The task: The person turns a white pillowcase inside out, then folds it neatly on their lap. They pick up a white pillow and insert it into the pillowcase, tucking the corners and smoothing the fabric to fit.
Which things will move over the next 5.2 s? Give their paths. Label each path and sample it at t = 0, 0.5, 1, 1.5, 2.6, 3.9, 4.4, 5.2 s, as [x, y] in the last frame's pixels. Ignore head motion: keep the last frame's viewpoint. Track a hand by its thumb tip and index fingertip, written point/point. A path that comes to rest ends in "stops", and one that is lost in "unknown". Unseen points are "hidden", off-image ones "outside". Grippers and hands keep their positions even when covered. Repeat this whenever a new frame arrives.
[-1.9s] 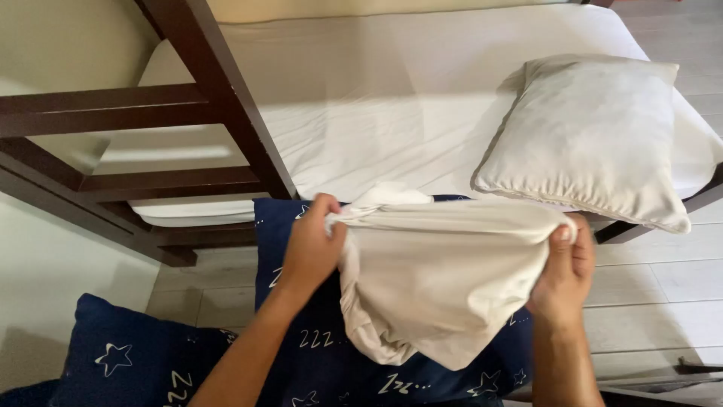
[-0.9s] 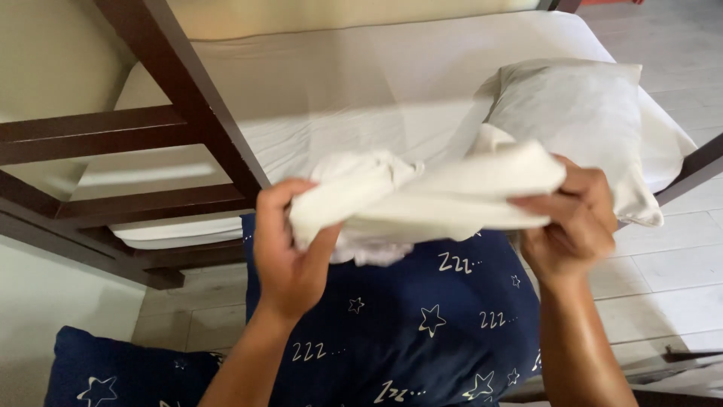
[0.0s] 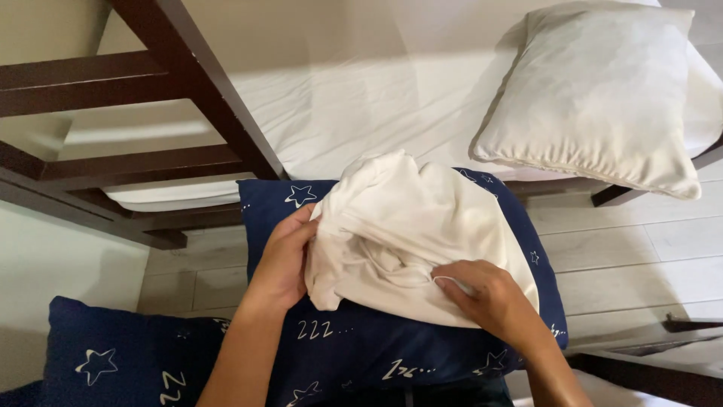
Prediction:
white pillowcase: [412, 240] [412, 248] [417, 241] [394, 236] [400, 236] [366, 261] [331, 273] [356, 273]
left hand: [320, 221]/[338, 207] [331, 257]/[321, 216] [392, 278]/[379, 260] [427, 275]/[433, 272] [478, 334]/[471, 291] [355, 357]/[353, 345] [286, 393]/[294, 378] [247, 275]/[219, 279]
right hand: [441, 286]/[435, 275] [503, 338]/[505, 262] [514, 319]/[516, 298] [474, 300]/[468, 280] [507, 323]/[503, 318] [428, 291]/[427, 249] [392, 224]/[394, 193] [473, 180]/[464, 195]

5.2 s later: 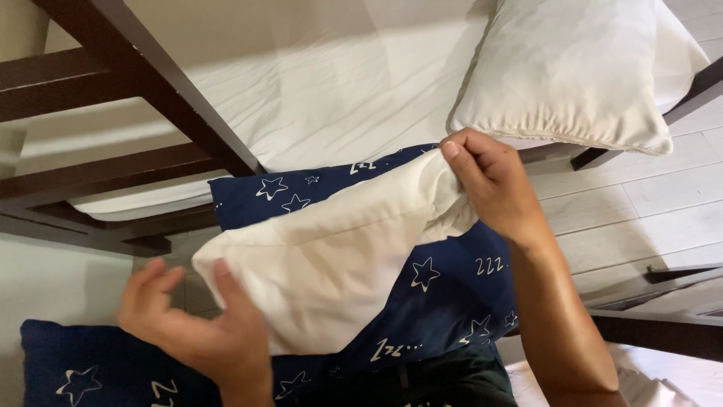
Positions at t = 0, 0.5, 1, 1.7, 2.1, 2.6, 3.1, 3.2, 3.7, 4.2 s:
white pillowcase: [333, 254] [323, 253] [316, 260] [320, 240] [345, 228] [372, 230] [367, 248] [364, 248] [404, 247] [431, 248]
left hand: [218, 269]/[186, 275] [380, 225]/[371, 216] [404, 285]/[407, 270] [259, 276]/[252, 272] [353, 265]/[337, 244] [323, 236]/[312, 233] [246, 240]/[244, 245] [226, 235]/[224, 241] [438, 337]/[428, 294] [404, 330]/[405, 337]
right hand: [447, 147]/[439, 164] [433, 215]/[446, 163] [405, 272]/[400, 239] [424, 220]/[431, 186] [441, 188]/[413, 186] [464, 222]/[464, 191] [484, 204]/[474, 189] [488, 198]/[483, 183] [508, 293]/[505, 268] [567, 237]/[555, 206]

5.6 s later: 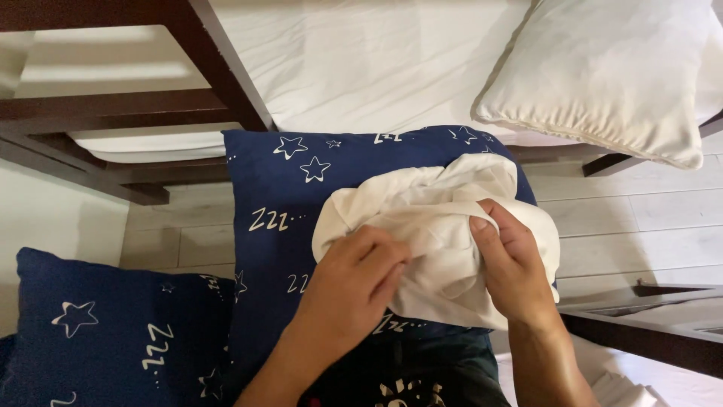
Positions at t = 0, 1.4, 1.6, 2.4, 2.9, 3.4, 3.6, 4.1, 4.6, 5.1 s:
white pillowcase: [441, 237] [443, 234] [444, 235] [442, 238] [452, 214] [429, 222] [429, 228] [409, 240] [412, 234] [408, 243]
left hand: [404, 274]/[409, 261] [420, 287]/[417, 265] [420, 294]/[408, 256] [363, 206]/[343, 186] [196, 241]/[168, 192] [400, 305]/[390, 255] [381, 270]/[361, 250] [315, 275]/[333, 265] [303, 252]/[281, 249] [303, 265]/[288, 225]
right hand: [477, 224]/[455, 216] [424, 281]/[430, 231] [447, 246]/[447, 214] [535, 221]/[523, 206] [696, 221]/[671, 226] [434, 343]/[429, 290] [424, 327]/[401, 308] [431, 351]/[406, 339] [410, 336]/[376, 320] [408, 341]/[385, 316]

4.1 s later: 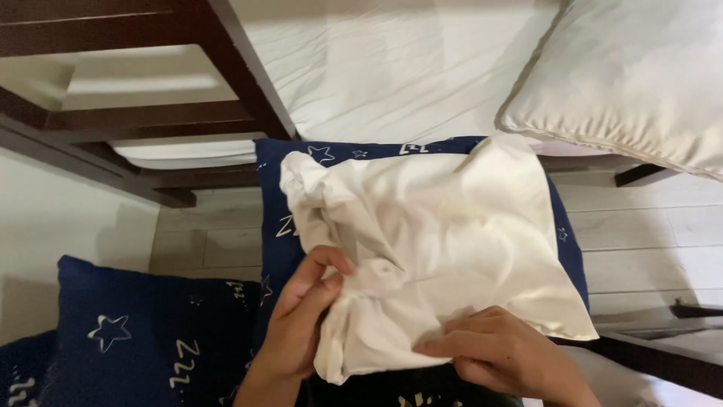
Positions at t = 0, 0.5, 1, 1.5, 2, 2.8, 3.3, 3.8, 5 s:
white pillowcase: [429, 254] [432, 247] [429, 256] [412, 258] [424, 262] [417, 249] [417, 250] [434, 246] [438, 232]
left hand: [334, 286]/[353, 277] [323, 262]/[302, 259] [323, 276]/[309, 236] [268, 229]/[297, 231] [355, 241]/[353, 220] [290, 225]/[272, 214] [239, 215]/[236, 211] [369, 314]/[330, 248] [359, 318]/[363, 311]
right hand: [451, 368]/[425, 355] [428, 350]/[394, 332] [427, 356]/[404, 329] [496, 268]/[489, 252] [462, 229]/[455, 199] [425, 292]/[428, 243] [483, 247]/[477, 234] [389, 382]/[376, 326] [484, 285]/[474, 279]

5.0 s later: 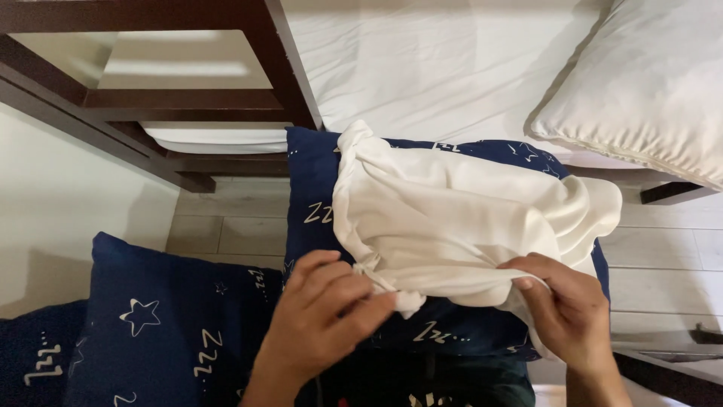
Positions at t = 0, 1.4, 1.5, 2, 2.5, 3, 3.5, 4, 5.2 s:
white pillowcase: [469, 226] [473, 226] [467, 229] [467, 231] [471, 255] [446, 249] [442, 256] [426, 280] [453, 286]
left hand: [387, 306]/[393, 300] [330, 254]/[311, 201] [303, 242]/[277, 202] [264, 249]/[241, 248] [375, 240]/[365, 202] [282, 213]/[277, 203] [315, 214]/[310, 184] [250, 202]/[255, 209] [306, 212]/[308, 200]
right hand: [510, 282]/[500, 275] [563, 280]/[554, 270] [549, 285]/[538, 275] [550, 319]/[541, 310] [530, 211]/[535, 178] [635, 179]/[630, 163] [534, 187]/[530, 157] [470, 238]/[462, 225] [550, 275]/[550, 229]

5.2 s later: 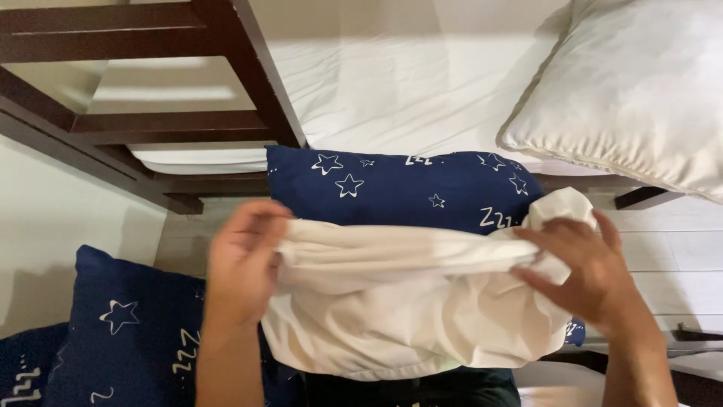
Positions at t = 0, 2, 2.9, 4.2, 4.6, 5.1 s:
white pillowcase: [424, 292] [441, 101] [444, 218] [422, 176] [397, 49] [420, 231]
left hand: [281, 226]/[282, 214] [10, 159]/[46, 137] [468, 333]/[460, 270] [259, 129]/[259, 111] [15, 161]/outside [360, 288]/[350, 248]
right hand: [519, 279]/[514, 234] outside [434, 313]/[446, 275] [534, 108]/[521, 105] outside [556, 243]/[590, 196]

